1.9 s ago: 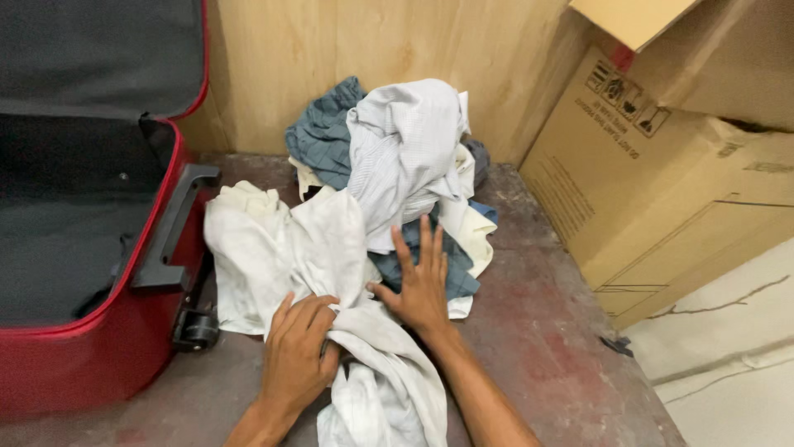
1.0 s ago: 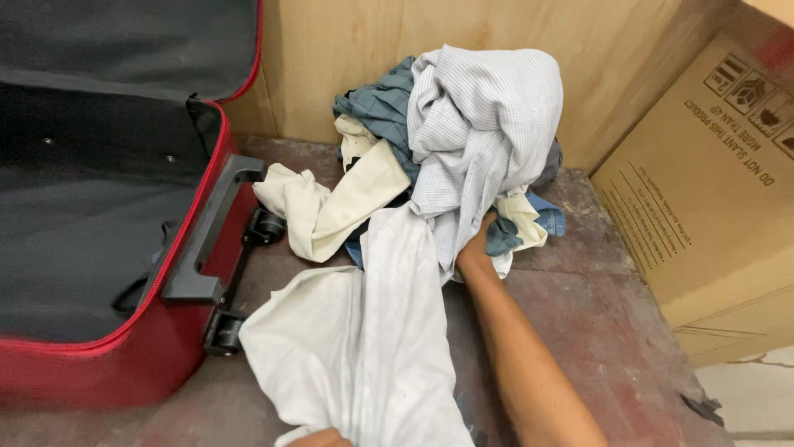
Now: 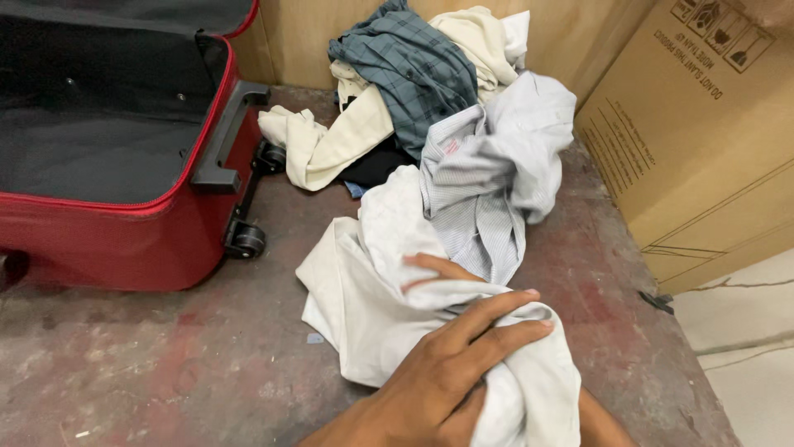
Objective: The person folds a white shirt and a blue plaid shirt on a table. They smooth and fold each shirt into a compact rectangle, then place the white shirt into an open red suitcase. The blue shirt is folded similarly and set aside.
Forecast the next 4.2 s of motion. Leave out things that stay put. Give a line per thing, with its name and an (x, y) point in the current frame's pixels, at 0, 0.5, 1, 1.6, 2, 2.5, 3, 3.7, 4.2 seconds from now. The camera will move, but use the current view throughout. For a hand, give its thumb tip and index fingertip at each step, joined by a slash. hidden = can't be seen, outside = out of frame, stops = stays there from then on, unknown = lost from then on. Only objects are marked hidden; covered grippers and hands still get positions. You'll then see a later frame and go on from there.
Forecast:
white shirt: (428, 310) (674, 334) (577, 292) (550, 278) (547, 271) (482, 203) (489, 244) (476, 259) (425, 258)
light blue striped shirt: (496, 168) (496, 168) (519, 157) (531, 133) (530, 169) stops
left hand: (509, 381)/(545, 324) (492, 276)/(505, 238) (453, 172)/(456, 165) (484, 147)/(484, 137) (479, 268)/(483, 216) (432, 221)/(440, 225) (121, 53)/(113, 16) (465, 326)/(452, 283) (250, 261)/(264, 239)
right hand: (451, 270)/(442, 225) (550, 246)/(557, 214) (575, 228)/(582, 205) (582, 221)/(585, 205) (585, 191)/(587, 177) (574, 109)/(561, 75) (626, 270)/(632, 228) (547, 308)/(539, 258) (589, 274)/(578, 248)

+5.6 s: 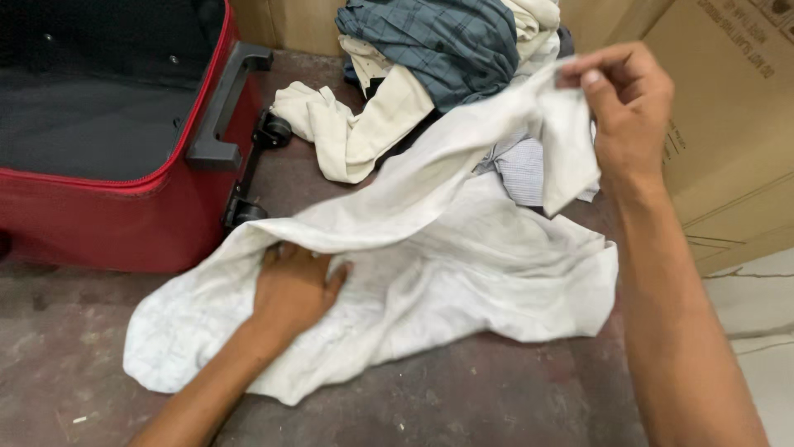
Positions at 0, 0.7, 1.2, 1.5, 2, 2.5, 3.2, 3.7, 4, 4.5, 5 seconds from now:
white shirt: (391, 267) (373, 277) (380, 312) (392, 316) (394, 302) (391, 310) (376, 326) (413, 311) (412, 297) (390, 294) (417, 302)
left hand: (346, 269)/(332, 249) (342, 347)/(346, 272) (339, 328)/(319, 268) (412, 250)/(392, 253) (345, 175)/(344, 166) (443, 208)/(465, 186) (474, 278)/(480, 271) (593, 192)/(616, 168) (409, 202)/(423, 192) (349, 259)/(349, 241) (425, 171)/(423, 166)
right hand: (587, 87)/(584, 81) (500, 327)/(476, 287) (562, 405)/(585, 403) (586, 253)/(599, 253) (696, 241)/(700, 240) (567, 288)/(586, 248) (540, 387)/(523, 338) (620, 333)/(618, 311) (688, 315)/(685, 307) (469, 240)/(462, 205) (483, 212)/(499, 221)

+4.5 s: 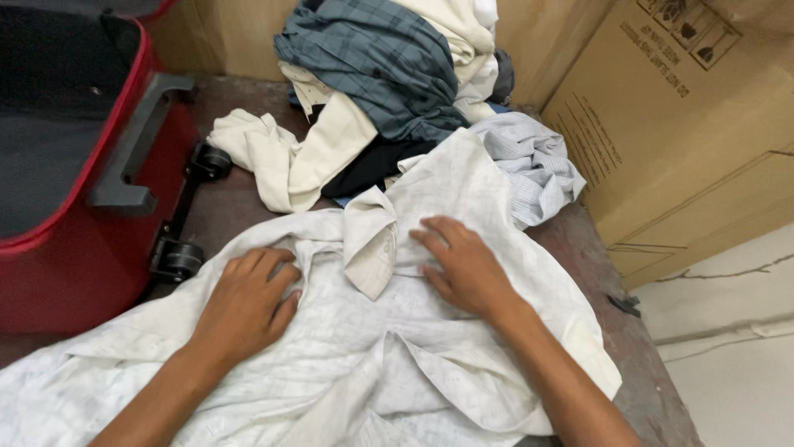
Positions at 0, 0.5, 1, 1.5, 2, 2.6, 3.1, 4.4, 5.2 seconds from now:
white shirt: (354, 323) (383, 328) (383, 328) (383, 328) (383, 328) (355, 345) (363, 317) (386, 327) (380, 327)
light blue striped shirt: (536, 164) (536, 164) (501, 130) (496, 118) (491, 133) (500, 150) stops
pile of clothes with blue plaid shirt: (376, 89) (376, 89) (379, 80) (387, 64) (369, 63) (365, 82) stops
left hand: (297, 297)/(296, 278) (374, 198)/(373, 192) (364, 160)/(381, 137) (346, 128)/(360, 112) (327, 141)/(358, 127) (316, 257)/(312, 253) (301, 166)/(305, 143) (313, 336)/(320, 318) (297, 308)/(320, 275)
right hand: (422, 268)/(412, 233) (434, 239)/(452, 246) (475, 171)/(477, 151) (482, 154)/(470, 125) (509, 168)/(495, 147) (495, 263)/(482, 250) (547, 179)/(549, 166) (493, 241)/(491, 219) (359, 224)/(340, 216)

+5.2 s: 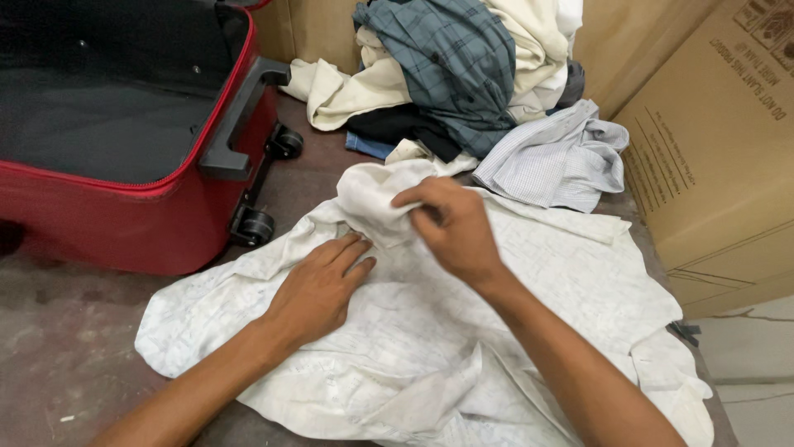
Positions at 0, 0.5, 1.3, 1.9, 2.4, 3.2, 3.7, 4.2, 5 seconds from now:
white shirt: (416, 317) (428, 297) (410, 304) (412, 302) (406, 300) (398, 306) (408, 306) (409, 306) (422, 329)
left hand: (347, 284)/(372, 257) (330, 230)/(335, 198) (340, 225)/(324, 230) (338, 227)/(322, 237) (337, 226)/(321, 229) (343, 238)/(328, 225) (389, 412)/(392, 387) outside/(331, 440) (305, 386)/(296, 387)

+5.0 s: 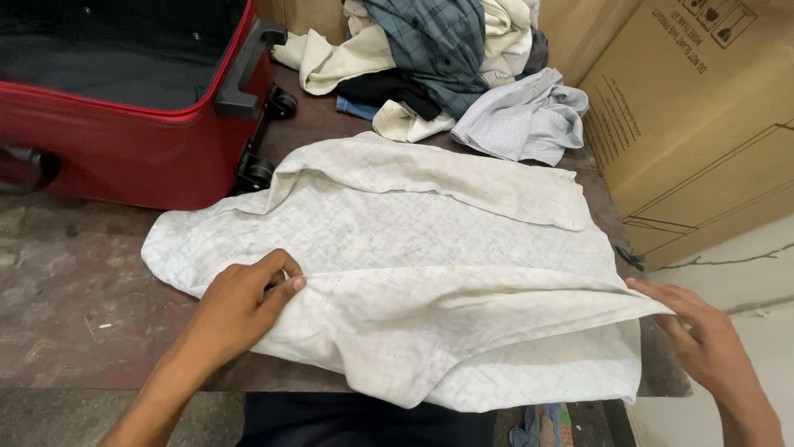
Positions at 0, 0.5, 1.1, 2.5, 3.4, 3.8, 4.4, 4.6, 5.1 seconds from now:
white shirt: (403, 267) (398, 257) (394, 230) (404, 224) (387, 220) (393, 230) (392, 240) stops
left hand: (301, 282)/(292, 286) (344, 379)/(354, 335) (328, 295)/(329, 284) (405, 286)/(406, 250) (373, 209)/(365, 202) (358, 135)/(346, 126) (334, 175)/(341, 164) (339, 219)/(343, 202) (328, 233)/(335, 225)
right hand: (657, 321)/(632, 289) (600, 400)/(604, 344) (667, 307)/(659, 295) (468, 295)/(464, 257) (552, 240)/(557, 230) (539, 179)/(537, 156) (573, 217)/(579, 208) (581, 248)/(577, 235) (601, 254)/(585, 243)

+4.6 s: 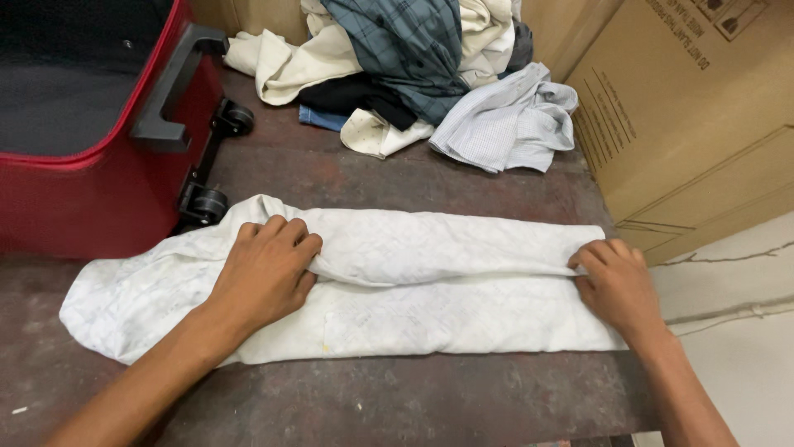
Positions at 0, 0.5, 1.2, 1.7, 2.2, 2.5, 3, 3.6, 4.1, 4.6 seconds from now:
white shirt: (360, 286) (364, 290) (370, 285) (369, 281) (376, 275) (372, 275) stops
left hand: (306, 273)/(309, 254) (295, 289)/(303, 280) (381, 294)/(376, 239) (383, 287)/(376, 227) (356, 265)/(359, 238) (335, 250)/(349, 239) (335, 269)/(329, 256) (355, 277)/(320, 283) (352, 278)/(333, 273) (348, 274)/(330, 272)
right hand: (580, 275)/(575, 262) (602, 281)/(583, 268) (444, 283)/(446, 239) (463, 271)/(472, 229) (477, 256)/(496, 225) (496, 272)/(504, 256) (498, 267)/(510, 269) (495, 286)/(505, 273) (527, 269)/(532, 263) (522, 268)/(526, 265)

